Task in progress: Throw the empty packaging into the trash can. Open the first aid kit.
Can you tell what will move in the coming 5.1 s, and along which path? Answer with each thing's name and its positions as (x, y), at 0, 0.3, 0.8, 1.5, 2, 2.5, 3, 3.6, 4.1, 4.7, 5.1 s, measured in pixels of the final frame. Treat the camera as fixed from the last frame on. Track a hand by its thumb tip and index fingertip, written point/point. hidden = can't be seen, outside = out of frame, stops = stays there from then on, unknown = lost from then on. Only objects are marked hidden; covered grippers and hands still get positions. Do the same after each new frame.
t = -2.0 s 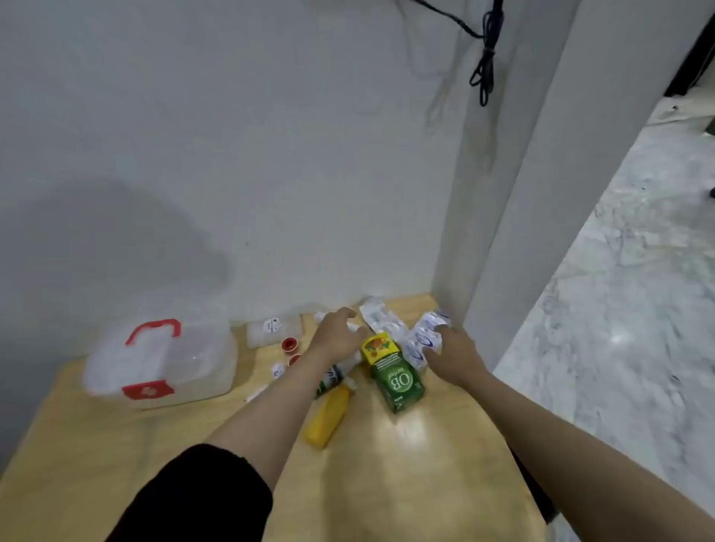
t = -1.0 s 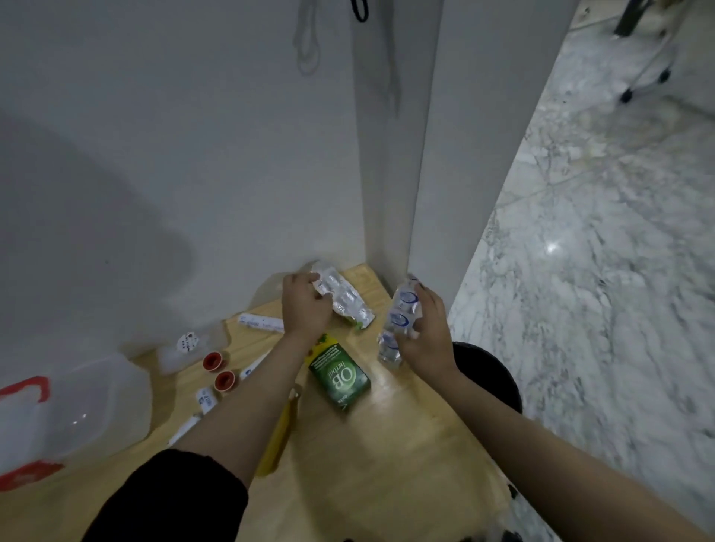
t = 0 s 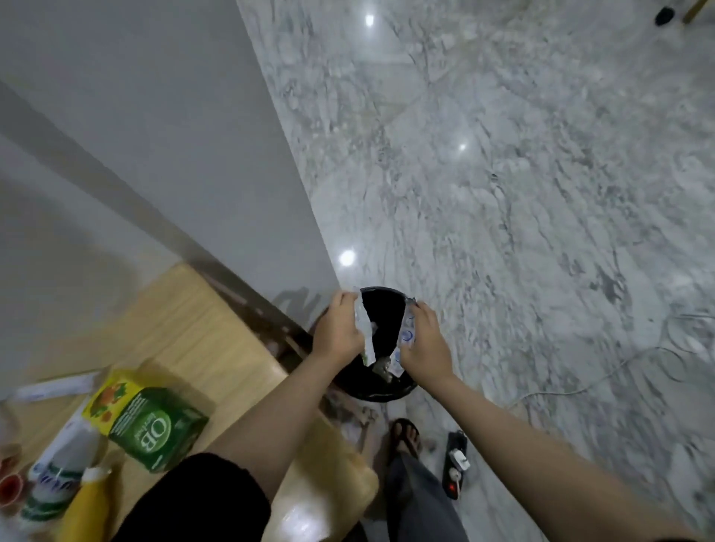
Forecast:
blister pack with blue print: (403, 338) (400, 327) (385, 333) hidden hidden hidden hidden hidden hidden hidden hidden
left hand: (350, 326)/(353, 293) (371, 325)/(370, 303) (373, 338)/(360, 316) outside outside outside outside outside outside outside outside
right hand: (407, 336)/(411, 299) (400, 331)/(407, 303) (395, 339)/(404, 317) (89, 450)/(110, 384) outside outside outside outside outside outside outside

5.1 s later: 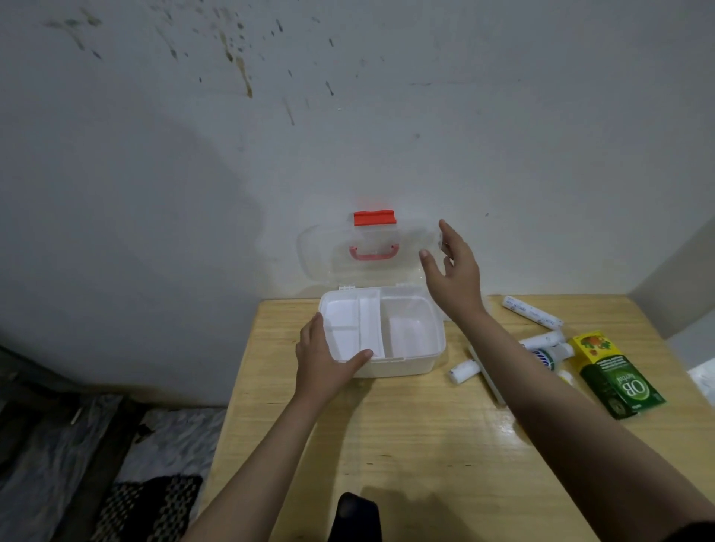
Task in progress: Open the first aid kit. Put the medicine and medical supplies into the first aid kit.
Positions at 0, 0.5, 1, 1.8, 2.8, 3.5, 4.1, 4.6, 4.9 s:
green and yellow medicine box: (616, 374) (616, 374) (616, 374) (633, 359) (393, 324) (389, 326) (391, 332) stops
clear plastic bottle with round sticker: (466, 305) (466, 305) (466, 305) (466, 305) (466, 305) (466, 305) (466, 305) (463, 302) (470, 288)
right hand: (423, 252)/(442, 221) (421, 258)/(443, 223) (427, 279)/(444, 241) (620, 400)/(653, 377) (415, 335)/(394, 310) (400, 335)/(393, 305) (469, 312)/(475, 290) (465, 319)/(477, 299) (473, 306)/(487, 286)

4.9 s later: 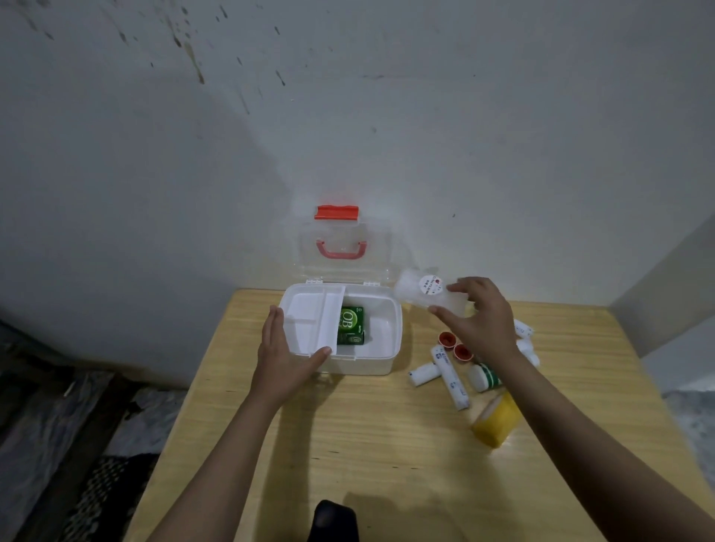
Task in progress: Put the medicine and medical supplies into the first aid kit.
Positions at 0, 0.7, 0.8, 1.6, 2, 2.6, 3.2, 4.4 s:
clear plastic bottle with round sticker: (430, 291) (354, 308) (352, 307) (350, 315) stops
white bottle with green label: (487, 375) (487, 375) (487, 375) (487, 375) (487, 375) (496, 366) (496, 332) (378, 329)
right hand: (431, 308)/(448, 289) (365, 324)/(363, 307) (364, 323)/(361, 306) (352, 317)/(347, 303) (398, 331)/(394, 318) (508, 380)/(511, 353) (498, 330)/(511, 323) (491, 348)/(495, 320)

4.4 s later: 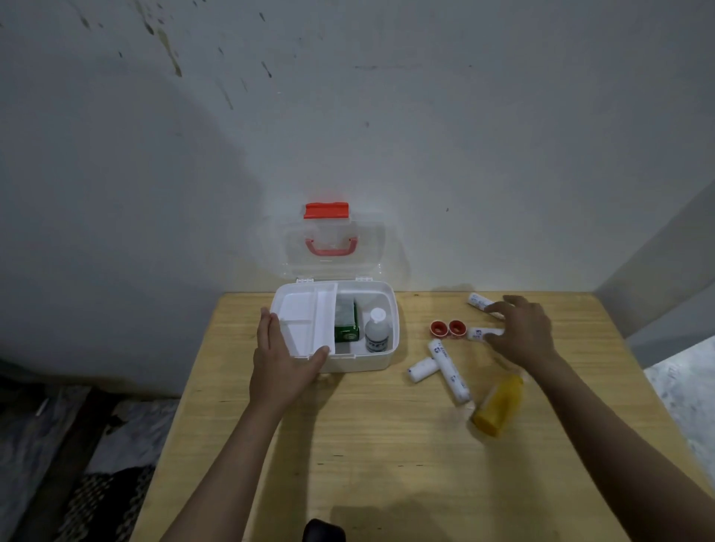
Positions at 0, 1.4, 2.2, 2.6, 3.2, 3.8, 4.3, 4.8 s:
yellow bottle with white cap: (498, 405) (498, 405) (498, 405) (498, 405) (495, 410) (382, 351) (351, 327) (348, 339)
long white gauze roll: (485, 304) (412, 263) (368, 297) (362, 294) stops
long white gauze roll: (486, 334) (418, 282) (379, 298) stops
right hand: (487, 339)/(490, 311) (427, 294)/(426, 271) (385, 297)/(364, 285) (390, 294)/(382, 271) (484, 386)/(524, 370) (375, 338)/(413, 302) (344, 329)/(356, 311) (356, 331)/(359, 328)

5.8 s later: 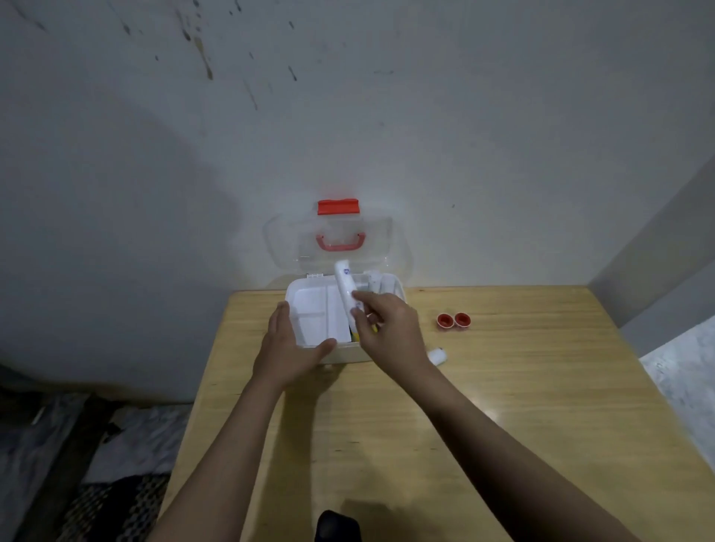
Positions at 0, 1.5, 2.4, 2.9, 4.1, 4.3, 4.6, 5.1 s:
long white gauze roll: (349, 291) (329, 315) stops
short white gauze roll: (437, 356) (402, 317) (306, 326) stops
small round red jar: (445, 322) (445, 322) (445, 322) (445, 321) (299, 282) (300, 290) stops
small round red jar: (463, 321) (463, 321) (463, 321) hidden hidden hidden hidden (313, 293)
right hand: (357, 308)/(354, 291) (399, 327)/(408, 306) (344, 299)/(346, 285) (446, 337)/(438, 309) (300, 298)/(293, 273) (304, 303)/(295, 284) (300, 308)/(293, 284) (314, 299)/(313, 288)

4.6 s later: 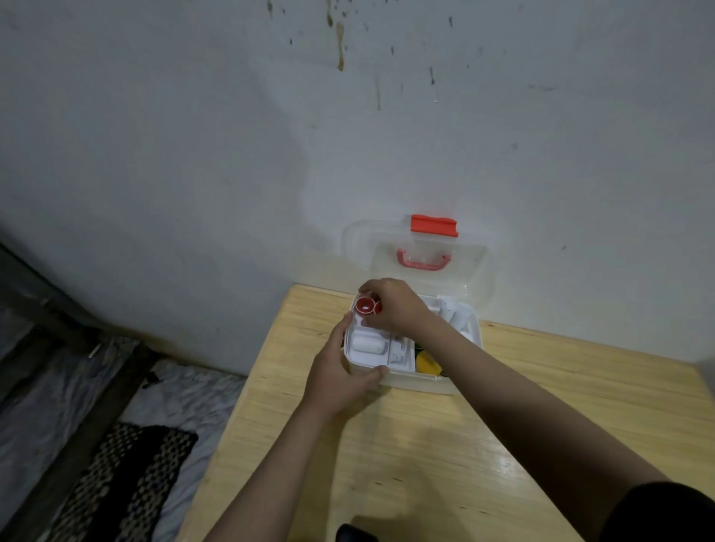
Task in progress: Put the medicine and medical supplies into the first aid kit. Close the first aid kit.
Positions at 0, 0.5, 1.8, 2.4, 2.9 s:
left hand: (387, 368)/(356, 312) (386, 370)/(355, 315) (389, 371)/(334, 308) (376, 345)/(371, 320) (377, 344)/(370, 318)
right hand: (365, 321)/(362, 293) (383, 316)/(382, 302) (473, 314)/(486, 295) (447, 350)/(464, 342) (422, 382)/(454, 332)

